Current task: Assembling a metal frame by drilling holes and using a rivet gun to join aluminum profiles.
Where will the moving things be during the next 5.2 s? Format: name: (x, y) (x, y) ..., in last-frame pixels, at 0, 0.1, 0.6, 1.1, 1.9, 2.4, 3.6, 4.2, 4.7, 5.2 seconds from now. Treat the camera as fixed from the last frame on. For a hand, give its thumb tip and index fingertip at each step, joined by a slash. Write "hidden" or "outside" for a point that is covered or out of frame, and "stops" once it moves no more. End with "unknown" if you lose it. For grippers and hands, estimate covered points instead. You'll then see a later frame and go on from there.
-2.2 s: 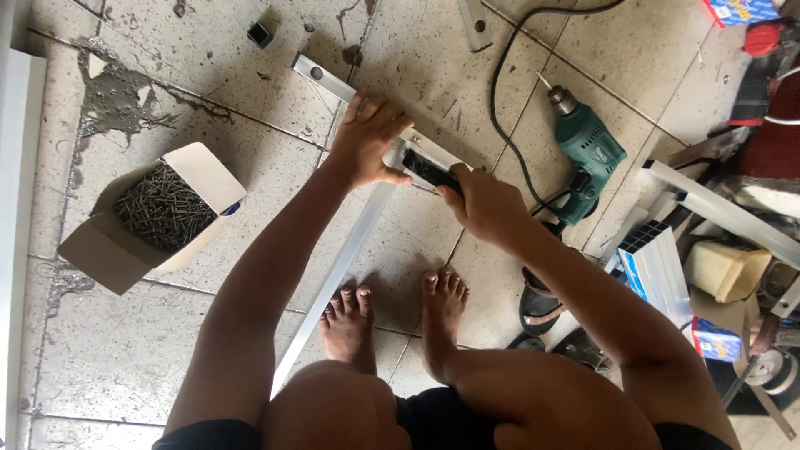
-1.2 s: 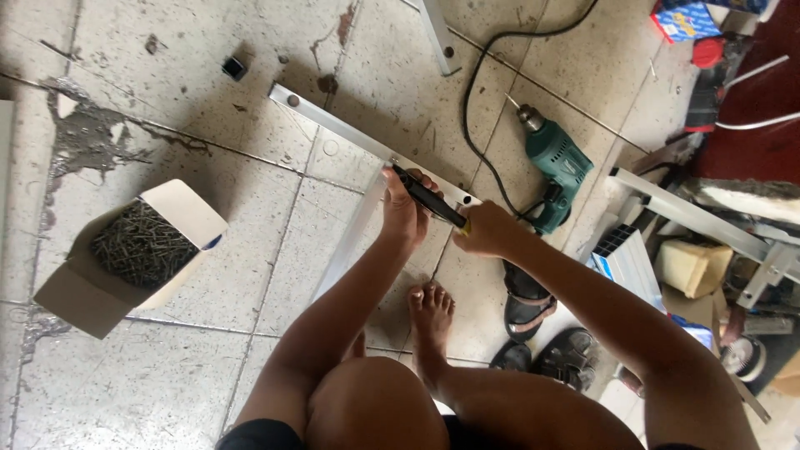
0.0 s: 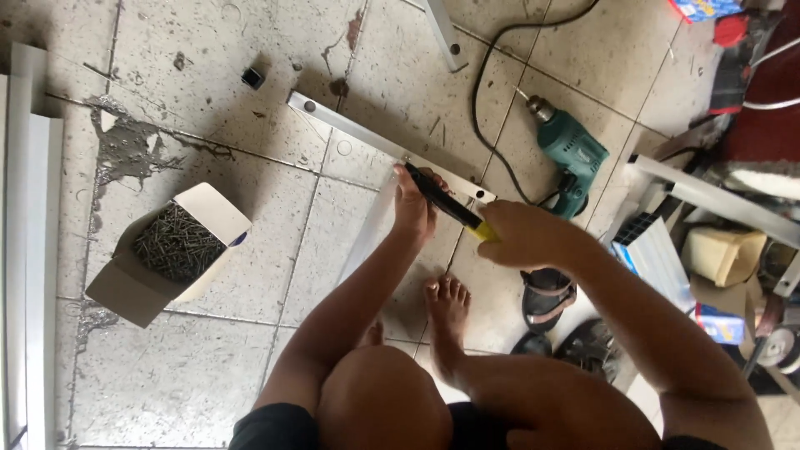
black rivet gun with yellow handles: (450, 205) (448, 197) (480, 195) (565, 150) hidden hidden hidden hidden hidden hidden
T-shaped aluminum frame: (372, 225) (372, 225) (372, 225) (372, 225) (326, 234) outside outside outside outside outside
left hand: (388, 160)/(429, 171) (383, 159)/(423, 169) (460, 155)/(467, 168) (425, 310)/(425, 296) (264, 419)/(243, 417) outside outside outside outside outside
right hand: (481, 247)/(489, 217) (466, 244)/(476, 216) (511, 240)/(514, 224) (574, 200)/(585, 176) (386, 83)/(377, 60) (301, 442)/outside (396, 405)/(395, 396) (409, 385)/(411, 379) (395, 400)/(402, 395) (400, 403)/(405, 396)

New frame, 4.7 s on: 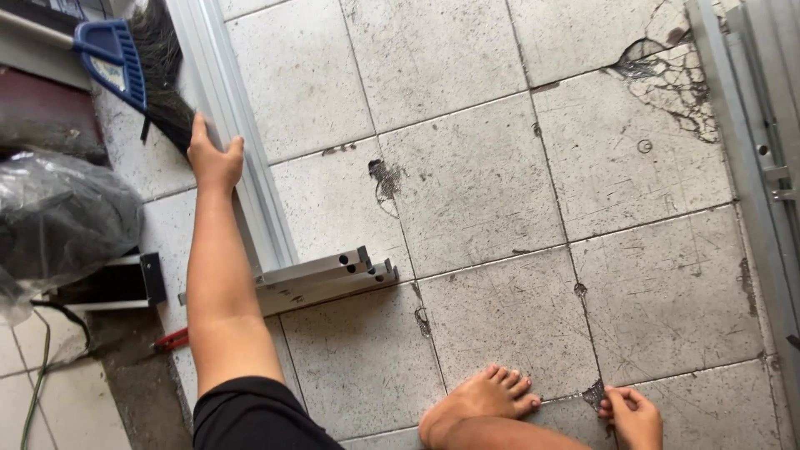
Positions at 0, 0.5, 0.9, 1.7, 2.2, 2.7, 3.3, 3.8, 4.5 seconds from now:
T-shaped aluminum frame: (220, 138) (265, 122) hidden hidden hidden hidden hidden hidden hidden
T-shaped aluminum frame: outside outside outside outside outside outside outside (682, 376) outside
left hand: (236, 140)/(202, 115) (284, 97)/(237, 57) (460, 263)/(473, 241) outside outside outside outside outside outside/(788, 448)
right hand: (611, 392)/(606, 399) (608, 396)/(603, 399) outside outside outside outside outside outside outside

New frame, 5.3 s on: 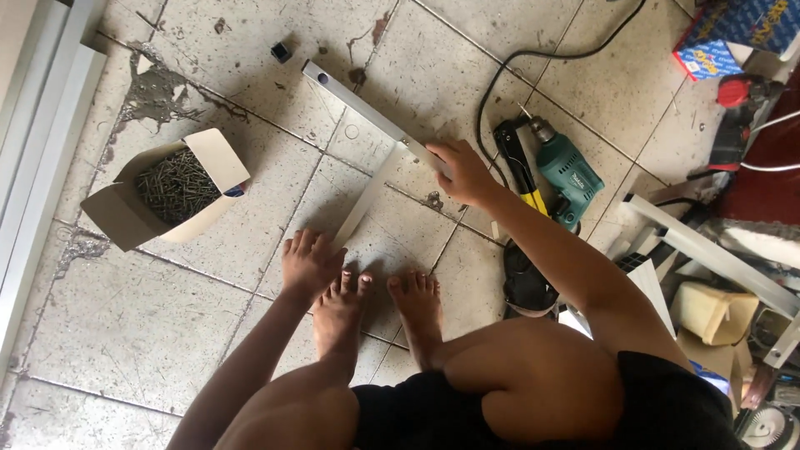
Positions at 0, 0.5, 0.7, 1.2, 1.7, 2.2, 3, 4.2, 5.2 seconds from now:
teal electric drill: (569, 172) (569, 172) (569, 172) (569, 172) (569, 198) (585, 178) (670, 186) (499, 200) (491, 190)
T-shaped aluminum frame: (362, 206) (381, 210) (382, 211) (393, 229) (395, 209) (383, 210) (385, 205) (389, 222) (390, 224)
left hand: (347, 250)/(332, 242) (367, 254)/(351, 240) (374, 255)/(359, 227) (421, 211)/(419, 144) (415, 182)/(430, 140) (409, 175)/(419, 136) (417, 183)/(428, 125) (421, 184)/(436, 154) (421, 184)/(437, 156)
right hand: (440, 173)/(423, 144) (453, 179)/(442, 152) (455, 180)/(445, 153) (504, 184)/(513, 151) (582, 205)/(599, 217) (592, 206)/(582, 212) (636, 240)/(674, 204) (523, 253)/(513, 206) (517, 247)/(498, 191)

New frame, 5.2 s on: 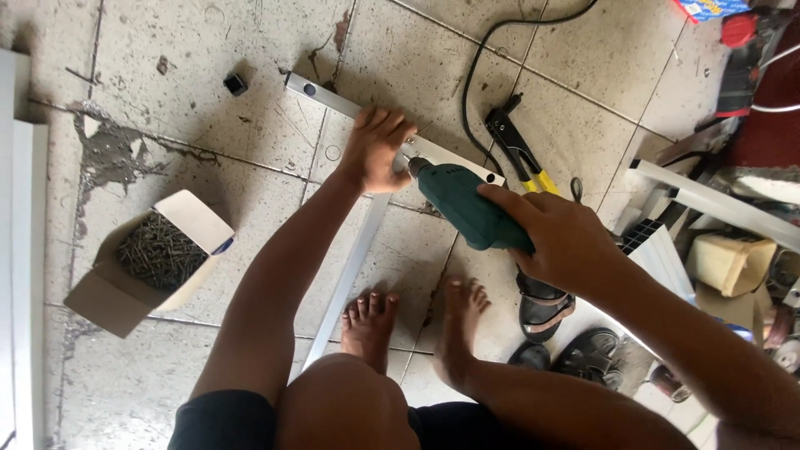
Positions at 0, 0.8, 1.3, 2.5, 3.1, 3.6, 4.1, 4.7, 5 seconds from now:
black rivet gun with yellow handles: (521, 153) (521, 153) (521, 153) (521, 153) (521, 153) (521, 153) (521, 153) (508, 137) (553, 128)
teal electric drill: (472, 210) (451, 227) (442, 221) (442, 212) (446, 215) (648, 194) (622, 149) stops
left hand: (401, 168)/(415, 135) (398, 171)/(416, 136) (397, 170)/(414, 137) (396, 169)/(412, 139) (398, 166)/(414, 136) (411, 171)/(409, 113) (140, 227)/(134, 221) (153, 232)/(147, 228) (142, 229)/(149, 224)
right hand: (512, 248)/(485, 187) (490, 265)/(447, 227) (486, 256)/(437, 220) (485, 241)/(434, 206) (493, 233)/(438, 195) (637, 232)/(670, 195) (615, 181)/(606, 170) (501, 163)/(517, 124) (548, 150)/(551, 116)

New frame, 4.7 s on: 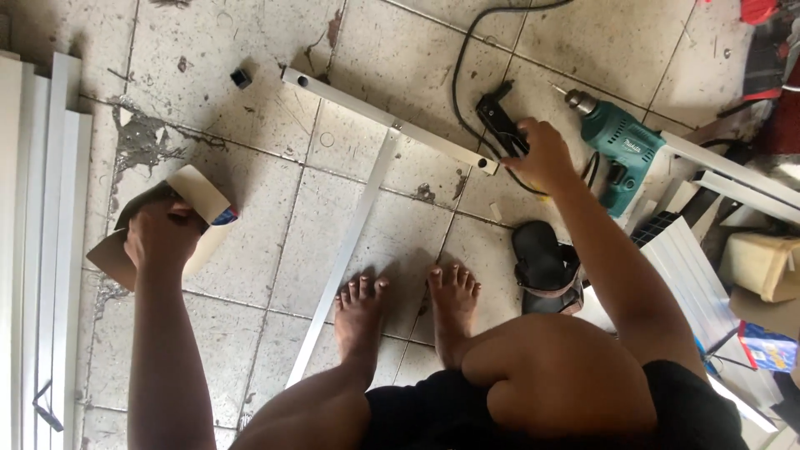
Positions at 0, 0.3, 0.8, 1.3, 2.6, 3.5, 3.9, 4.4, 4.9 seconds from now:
black rivet gun with yellow handles: (510, 138) (543, 120) (586, 101) (492, 185) (464, 194) (430, 156) (436, 152) (449, 173) (448, 158)
T-shaped aluminum frame: (366, 204) (366, 204) (366, 204) (366, 204) (366, 204) (382, 198) (395, 185) stops
small metal rivet: hidden hidden (254, 175) (421, 177) hidden hidden hidden hidden hidden
left hand: (199, 219)/(194, 216) (190, 216)/(196, 213) (254, 185)/(266, 174) (403, 190)/(426, 169) (411, 183)/(421, 141) (413, 161)/(421, 113) (421, 152)/(438, 162) (408, 136)/(440, 149) (410, 125)/(443, 141)
right hand: (507, 165)/(521, 128) (544, 143)/(544, 112) (594, 103)/(599, 98) (492, 207)/(518, 210) (446, 221)/(459, 185) (451, 182)/(454, 157) (448, 180)/(453, 145) (471, 223)/(482, 219) (462, 212)/(479, 195)

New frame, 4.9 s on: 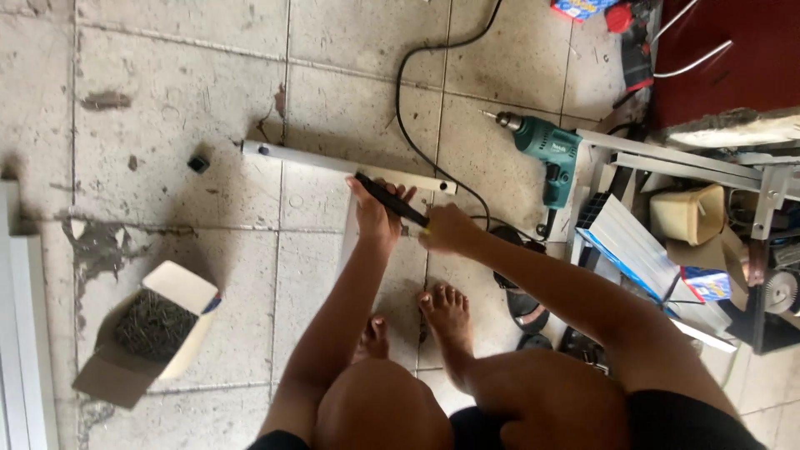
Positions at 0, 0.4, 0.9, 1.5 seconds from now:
black rivet gun with yellow handles: (395, 204) (408, 210) (409, 219) (466, 185)
left hand: (351, 183)/(386, 188) (355, 185)/(390, 191) (350, 193)/(387, 199) (443, 179)/(437, 171)
right hand: (423, 248)/(433, 227) (436, 256)/(446, 236) (437, 257)/(445, 231) (512, 231)/(513, 213)

